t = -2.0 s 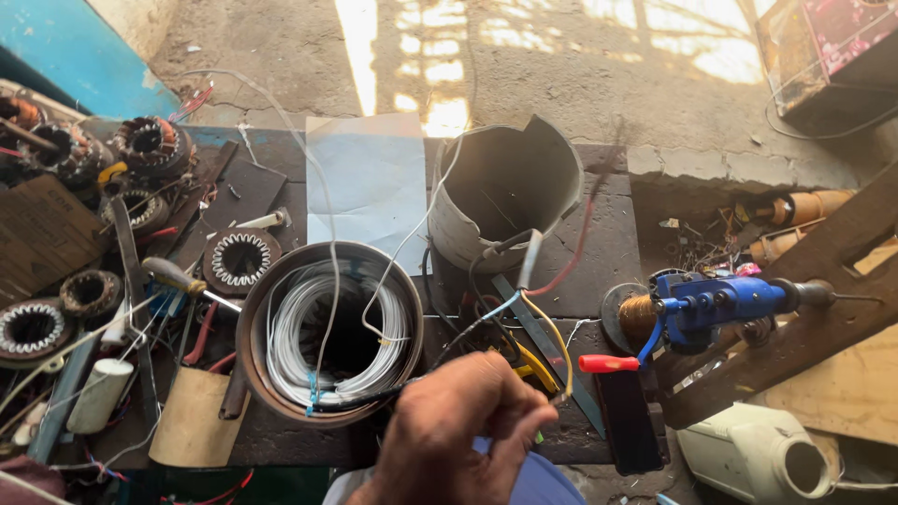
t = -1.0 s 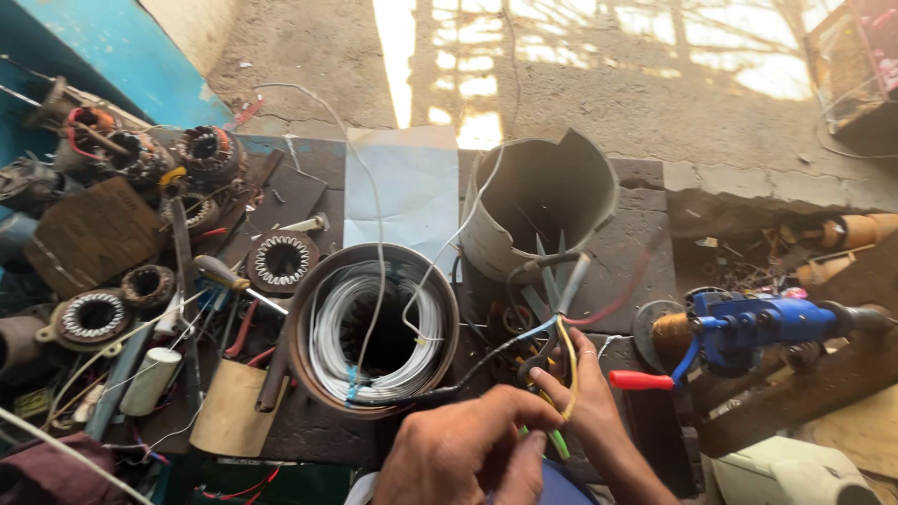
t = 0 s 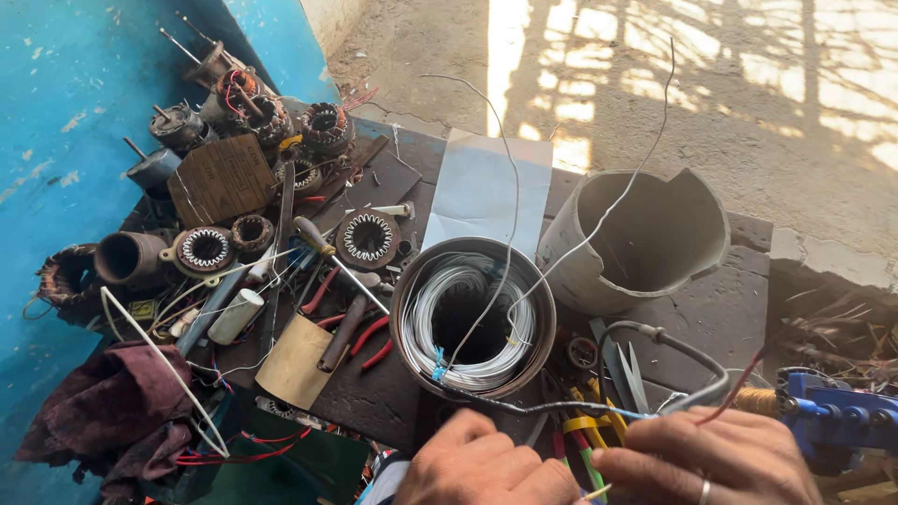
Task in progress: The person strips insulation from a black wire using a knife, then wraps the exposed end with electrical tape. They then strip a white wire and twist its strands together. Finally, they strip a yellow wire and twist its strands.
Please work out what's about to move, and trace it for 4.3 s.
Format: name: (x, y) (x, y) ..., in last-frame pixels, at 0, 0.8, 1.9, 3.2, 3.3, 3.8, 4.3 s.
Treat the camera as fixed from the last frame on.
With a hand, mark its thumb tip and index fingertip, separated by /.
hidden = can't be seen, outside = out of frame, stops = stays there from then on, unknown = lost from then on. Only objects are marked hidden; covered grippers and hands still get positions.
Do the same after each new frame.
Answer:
grey cable with red, yellow and blue wires: (681, 407) (726, 395) (689, 408) (672, 412) (674, 415) (663, 411) (652, 418)
white lead wire with black taped splice: (491, 404) (522, 404) (514, 402) (509, 408) (516, 408) (526, 405) (524, 424)
left hand: (562, 495)/(540, 485) (446, 403)/(454, 366) (443, 404)/(436, 368) (467, 350)/(477, 307) (468, 348)/(473, 296) (498, 396)/(503, 362) (473, 439)/(495, 424)
right hand: (632, 489)/(612, 452) (777, 438)/(750, 400) (701, 430)/(693, 398) (688, 447)/(696, 397) (696, 453)/(698, 402) (668, 456)/(673, 423) (663, 455)/(664, 437)

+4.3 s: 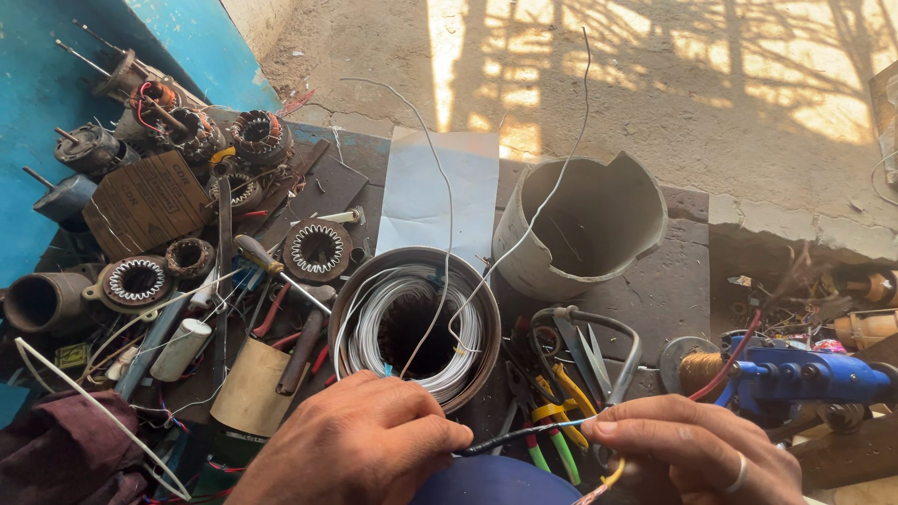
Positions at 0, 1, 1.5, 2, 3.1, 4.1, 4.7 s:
grey cable with red, yellow and blue wires: (609, 410) (610, 397) (598, 405) (606, 414) (620, 379) (630, 409) (595, 378)
white lead wire with black taped splice: (470, 449) (473, 429) (450, 407) (454, 411) (464, 424) (340, 359) (540, 375)
left hand: (431, 460)/(451, 442) (448, 449)/(449, 423) (435, 419)/(435, 392) (445, 420)/(446, 394) (443, 437)/(443, 416) (556, 414)/(561, 393) (554, 340)/(539, 300)
right hand: (621, 448)/(620, 431) (604, 425)/(627, 429) (627, 450)/(620, 425) (606, 428)/(630, 398) (612, 386)/(633, 366) (619, 415)/(638, 398) (594, 398)/(579, 380)

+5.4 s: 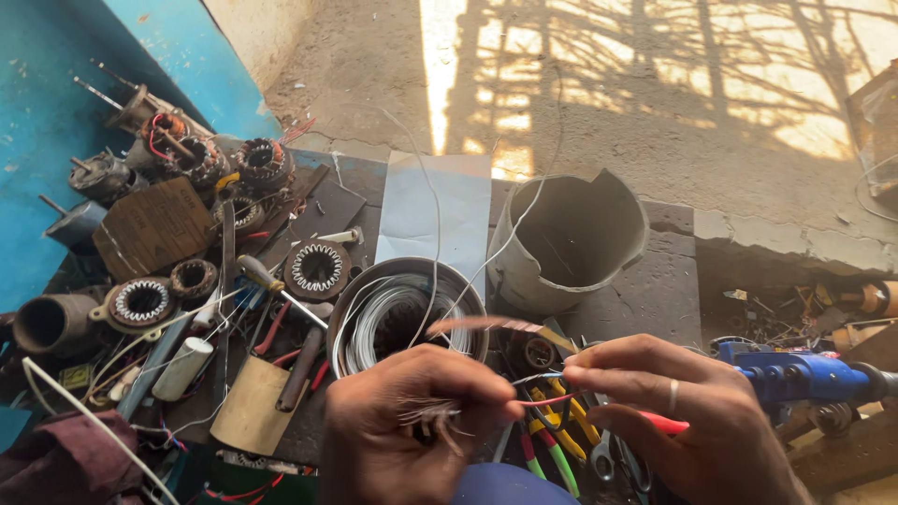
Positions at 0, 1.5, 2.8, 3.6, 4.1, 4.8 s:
grey cable with red, yellow and blue wires: (572, 376) (538, 361) (542, 345) (569, 371) (567, 387) (570, 386)
white lead wire with black taped splice: (340, 344) (329, 366) (432, 422) (415, 426) (399, 442) (382, 436)
left hand: (516, 406)/(506, 397) (468, 403)/(450, 400) (415, 439)/(382, 357) (346, 375)/(325, 330) (354, 348)/(347, 321) (385, 311)/(382, 316)
right hand: (591, 422)/(572, 375) (523, 384)/(526, 353) (493, 368)/(498, 350) (494, 460)/(482, 415) (472, 488)/(455, 449) (457, 464)/(445, 450)

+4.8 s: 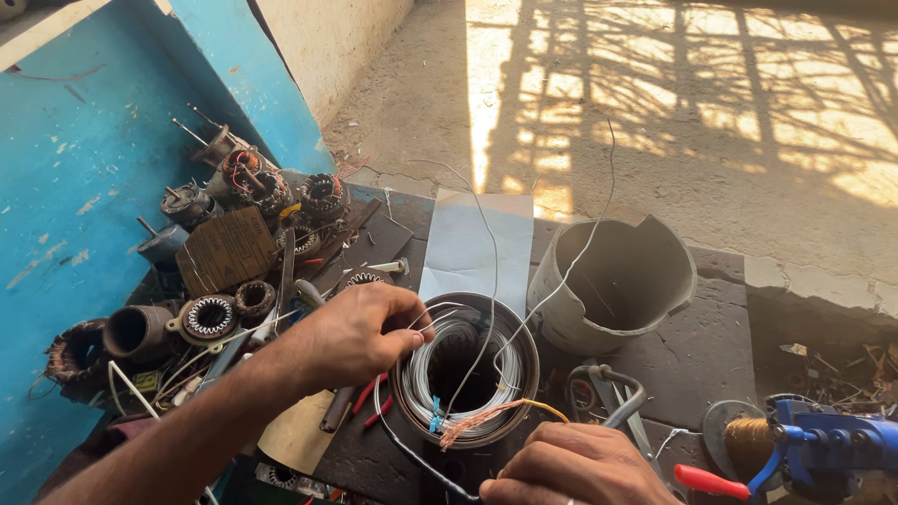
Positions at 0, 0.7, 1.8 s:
grey cable with red, yellow and blue wires: (610, 424) (588, 412) (571, 397)
white lead wire with black taped splice: (421, 460) (428, 433) (433, 430)
left hand: (427, 337)/(422, 341) (456, 331)/(458, 310) (492, 308)/(487, 291)
right hand: (495, 494)/(484, 479) (493, 471)/(475, 451) (487, 464)/(462, 455)

